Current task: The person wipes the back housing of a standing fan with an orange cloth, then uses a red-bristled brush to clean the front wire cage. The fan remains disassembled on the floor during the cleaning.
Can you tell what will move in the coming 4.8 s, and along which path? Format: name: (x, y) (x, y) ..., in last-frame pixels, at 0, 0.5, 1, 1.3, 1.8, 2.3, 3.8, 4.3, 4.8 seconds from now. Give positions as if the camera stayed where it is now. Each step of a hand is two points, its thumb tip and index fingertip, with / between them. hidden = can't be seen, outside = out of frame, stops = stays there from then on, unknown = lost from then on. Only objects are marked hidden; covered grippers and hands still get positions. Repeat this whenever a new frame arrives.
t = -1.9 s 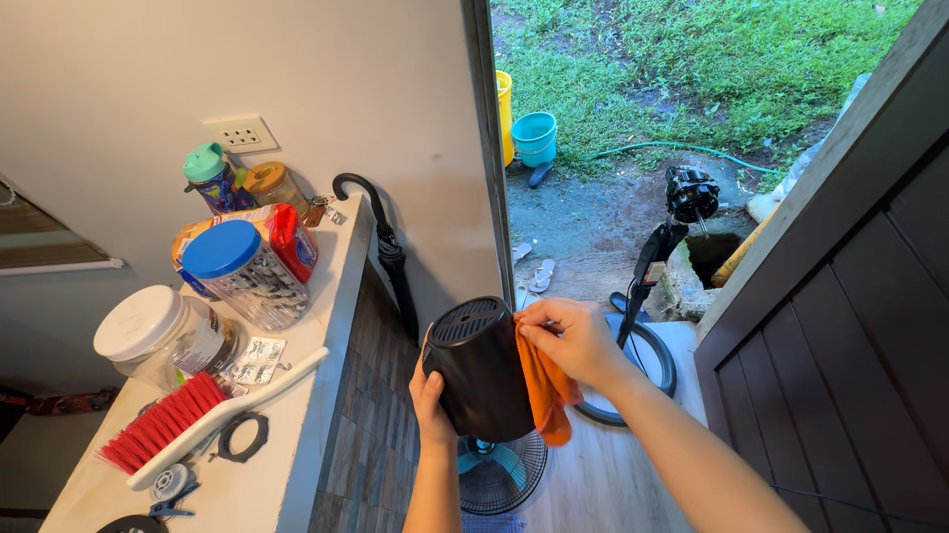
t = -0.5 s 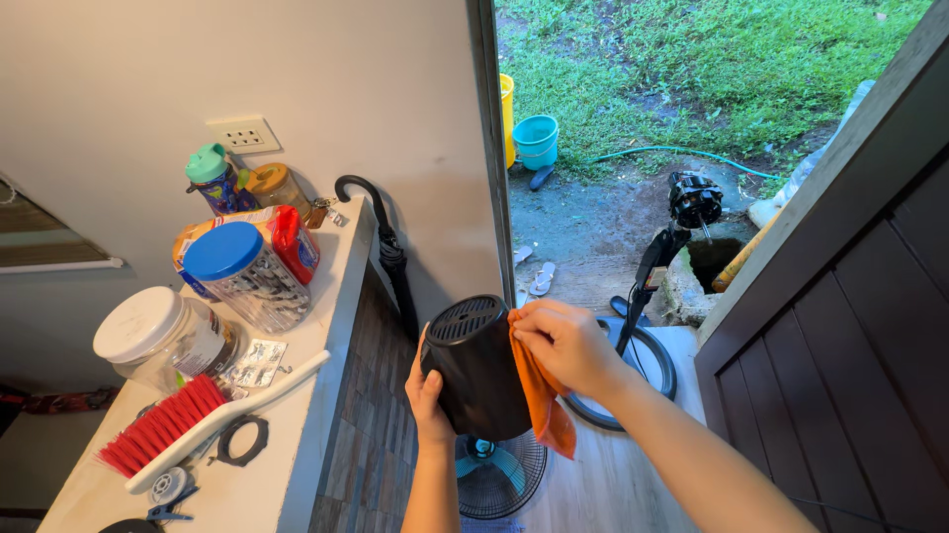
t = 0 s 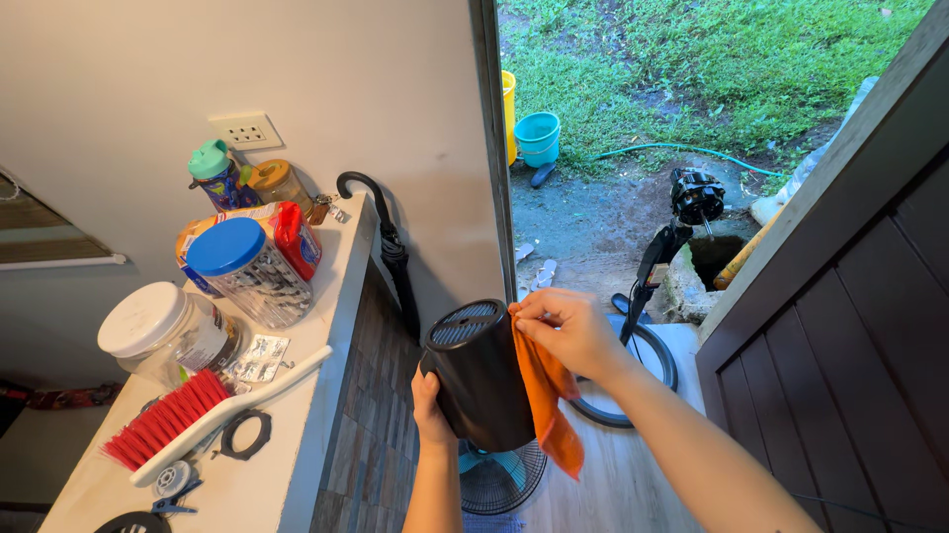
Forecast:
black fan motor housing: (480, 376) (487, 379) (481, 374) (479, 373) (472, 368) (450, 332) (503, 325) (461, 333) (463, 333)
orange cloth: (546, 394) (546, 385) (537, 389) (533, 385) (539, 419) (595, 381) hidden (527, 331) (545, 343)
left hand: (429, 376)/(449, 346) (439, 378)/(437, 328) (438, 377)/(435, 330) (437, 376)/(443, 337) (416, 367)/(447, 348) (413, 358)/(436, 338) (476, 342)/(447, 328) (424, 348)/(443, 338) (417, 348)/(443, 326)
right hand: (524, 319)/(522, 317) (528, 321)/(527, 318) (519, 335)/(517, 331) (521, 335)/(521, 328) (550, 377)/(531, 361) (596, 348)/(588, 341) (505, 367)/(499, 346) (552, 362)/(526, 342) (559, 328)/(542, 312)

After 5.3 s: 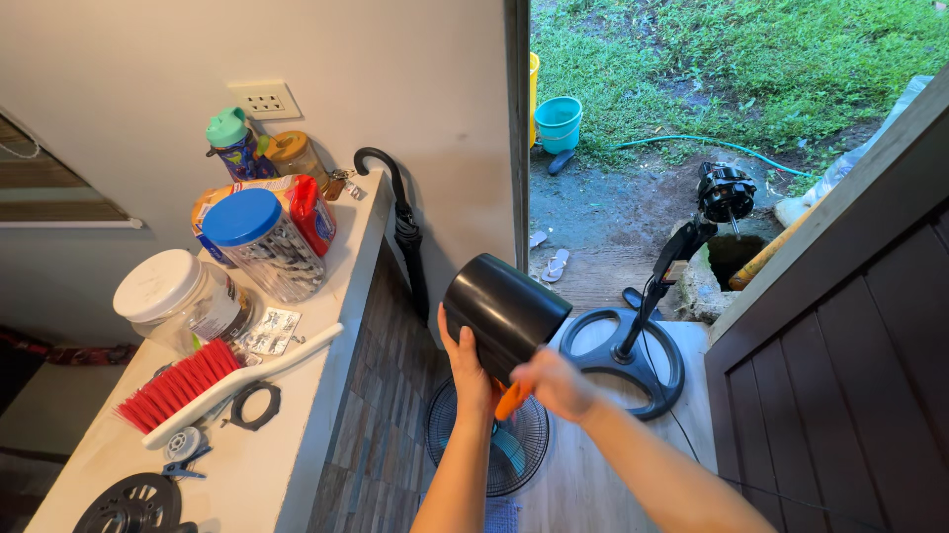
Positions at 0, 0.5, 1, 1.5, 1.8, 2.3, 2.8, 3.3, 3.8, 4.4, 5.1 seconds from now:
black fan motor housing: (504, 314) (537, 295) (503, 319) (497, 317) (505, 321) (518, 322) (524, 324) (518, 325) (487, 320) (466, 309) (494, 327)
orange cloth: (512, 400) (521, 372) (529, 350) (530, 361) (530, 368) (531, 378) hidden hidden hidden (492, 366) (489, 396)
left hand: (464, 330)/(446, 305) (488, 322)/(461, 304) (466, 314)/(472, 304) (465, 314)/(453, 300) (479, 319)/(456, 306) (478, 330)/(475, 306) (479, 337)/(475, 308) (484, 324)/(472, 312) (456, 316)/(453, 307) (431, 316)/(465, 308) (451, 320)/(477, 316)
right hand: (523, 360)/(492, 342) (522, 347)/(516, 338) (502, 410)/(489, 386) (487, 344)/(474, 322) (492, 360)/(488, 341) (543, 301)/(510, 309) (547, 303)/(523, 300) (496, 352)/(495, 345) (517, 353)/(510, 337) (498, 352)/(480, 326) (500, 395)/(480, 382)

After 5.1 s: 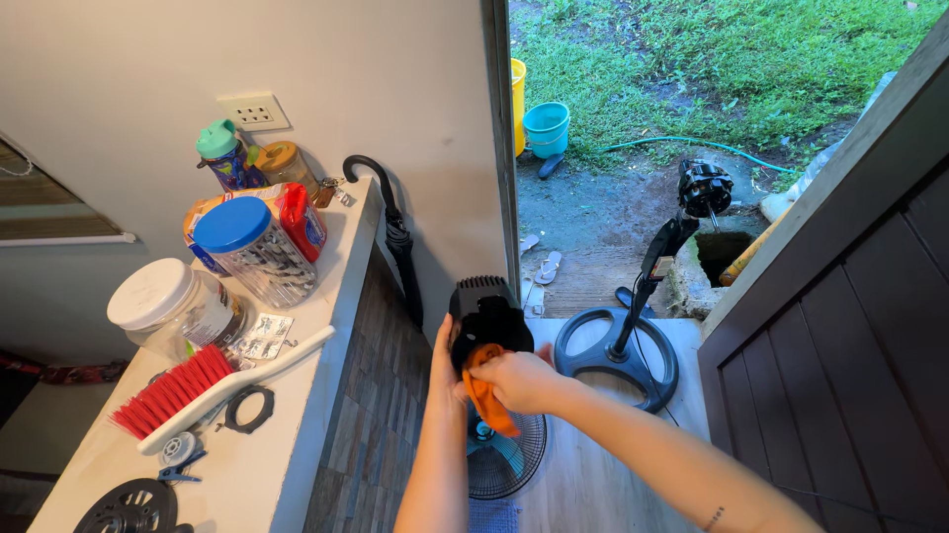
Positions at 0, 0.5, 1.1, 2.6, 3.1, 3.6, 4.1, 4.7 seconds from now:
black fan motor housing: (488, 321) (510, 311) (508, 303) (509, 313) (531, 325) (524, 335) (447, 354) (244, 465)
orange cloth: (485, 388) (506, 373) (521, 380) (543, 319) (542, 343) (542, 367) (541, 391) (482, 375)
left hand: (445, 315)/(471, 311) (477, 324)/(492, 307) (471, 317)/(476, 304) (464, 317)/(497, 302) (503, 323)/(478, 312) (489, 332)/(462, 324) (449, 353)/(374, 354) (317, 452)/(153, 488)
right hand: (495, 386)/(475, 375) (507, 316)/(505, 299) (507, 360)/(509, 346) (504, 336)/(490, 327) (534, 327)/(518, 317) (537, 373)/(525, 364) (553, 364)/(523, 361) (483, 326)/(451, 320)

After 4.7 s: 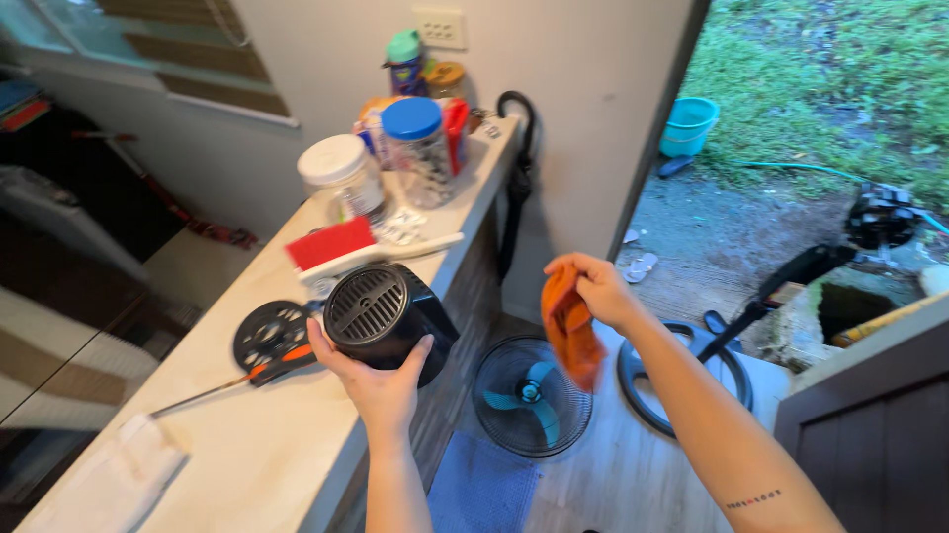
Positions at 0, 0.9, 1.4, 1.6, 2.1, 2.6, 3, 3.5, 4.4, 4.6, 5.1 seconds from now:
black fan motor housing: (389, 321) (212, 431) (222, 433) (222, 433) hidden hidden hidden hidden hidden hidden hidden
orange cloth: (571, 329) (339, 346) (339, 346) (339, 346) (339, 346) hidden hidden hidden hidden hidden hidden
white brush with red bristles: (356, 253) (356, 253) (361, 244) (386, 217) (517, 318) (589, 366) (596, 358) (611, 344) (581, 365) (625, 360) (624, 368)
front wire fan cage with center badge: (532, 394) (532, 394) (532, 394) (532, 394) (532, 394) (532, 394) (532, 394) (546, 372) (609, 366) (607, 371) (609, 377)
left hand: (428, 341)/(309, 324) (316, 428)/(161, 467) (375, 425)/(290, 444) (435, 405)/(378, 401) (502, 412)/(478, 387) (506, 420)/(477, 416) (496, 409)/(469, 412) (473, 402)/(470, 408) (531, 337)/(530, 341) (536, 339)/(534, 342) (546, 343)/(540, 346)
right hand: (580, 287)/(552, 273) (423, 267)/(404, 239) (431, 266)/(430, 253) (460, 260)/(457, 246) (559, 356)/(565, 348) (605, 408)/(606, 406) (607, 400)/(609, 398) (614, 387)/(615, 384) (601, 398)/(612, 403) (624, 391)/(631, 402) (626, 398)/(635, 410)

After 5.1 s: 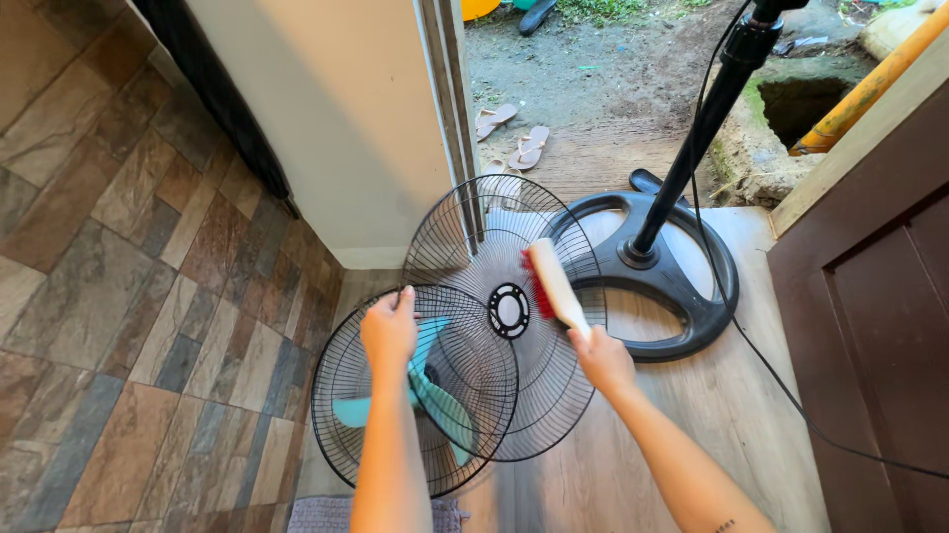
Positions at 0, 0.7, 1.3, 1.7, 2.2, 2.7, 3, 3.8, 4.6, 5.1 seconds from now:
white brush with red bristles: (550, 284) (493, 287) (578, 259) (524, 270) (541, 270) (493, 281) (519, 267) (511, 267) (525, 290) (514, 281)
front wire fan cage with center badge: (506, 312) (540, 282) (560, 302) (551, 298) (535, 273) (532, 261) (534, 260) (521, 294) (543, 341) (547, 333)
left hand: (408, 290)/(407, 297) (431, 277)/(430, 280) (437, 284)/(436, 286) (433, 282)/(431, 281) (422, 282)/(421, 281) (419, 283)/(417, 279) (425, 284)/(424, 278) (417, 289)/(412, 286) (435, 290)/(434, 290) (447, 285)/(437, 288)
right hand: (569, 329)/(588, 341) (547, 336)/(567, 339) (585, 304)/(598, 318) (559, 323)/(575, 330) (560, 320)/(574, 332) (532, 335)/(552, 339) (546, 322)/(560, 333) (546, 322)/(558, 323) (575, 327)/(595, 326) (561, 332)/(579, 331)

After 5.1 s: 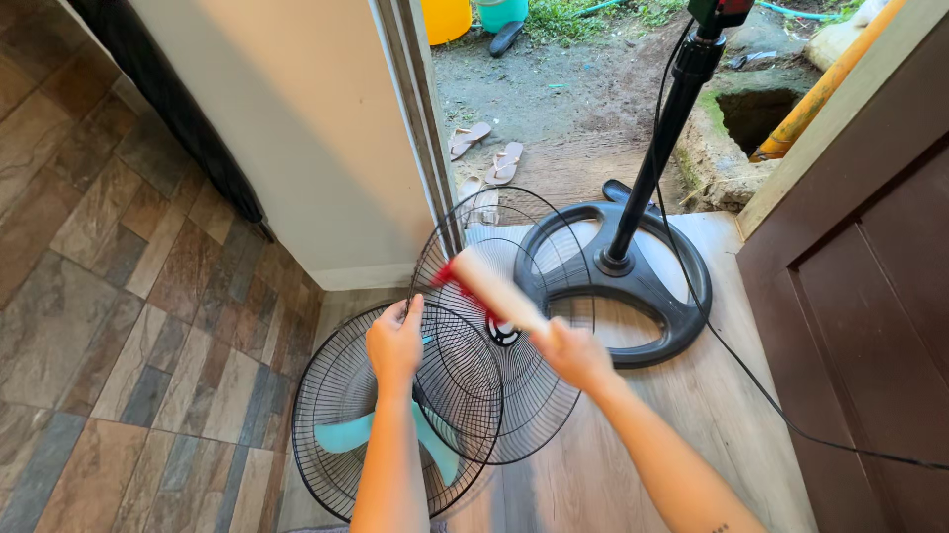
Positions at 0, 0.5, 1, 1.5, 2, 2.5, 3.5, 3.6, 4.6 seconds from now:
white brush with red bristles: (489, 290) (449, 288) (532, 242) (493, 274) (476, 282) (471, 287) (476, 292) (512, 305) (492, 329)
front wire fan cage with center badge: (503, 324) (502, 301) (524, 298) (498, 278) (506, 281) (503, 273) (509, 282) (499, 281) (470, 284)
left hand: (418, 294)/(410, 299) (423, 294)/(415, 299) (451, 296)/(443, 299) (417, 298)/(415, 300) (452, 305)/(443, 306) (453, 308)/(439, 304) (447, 307)/(438, 301) (440, 304)/(429, 299) (412, 302)/(399, 301)
right hand: (538, 338)/(556, 336) (490, 342)/(502, 349) (537, 291)/(527, 310) (521, 321)/(534, 336) (498, 343)/(510, 354) (497, 349)/(505, 361) (509, 354)/(523, 363) (532, 353)/(548, 360) (528, 374)/(545, 378)

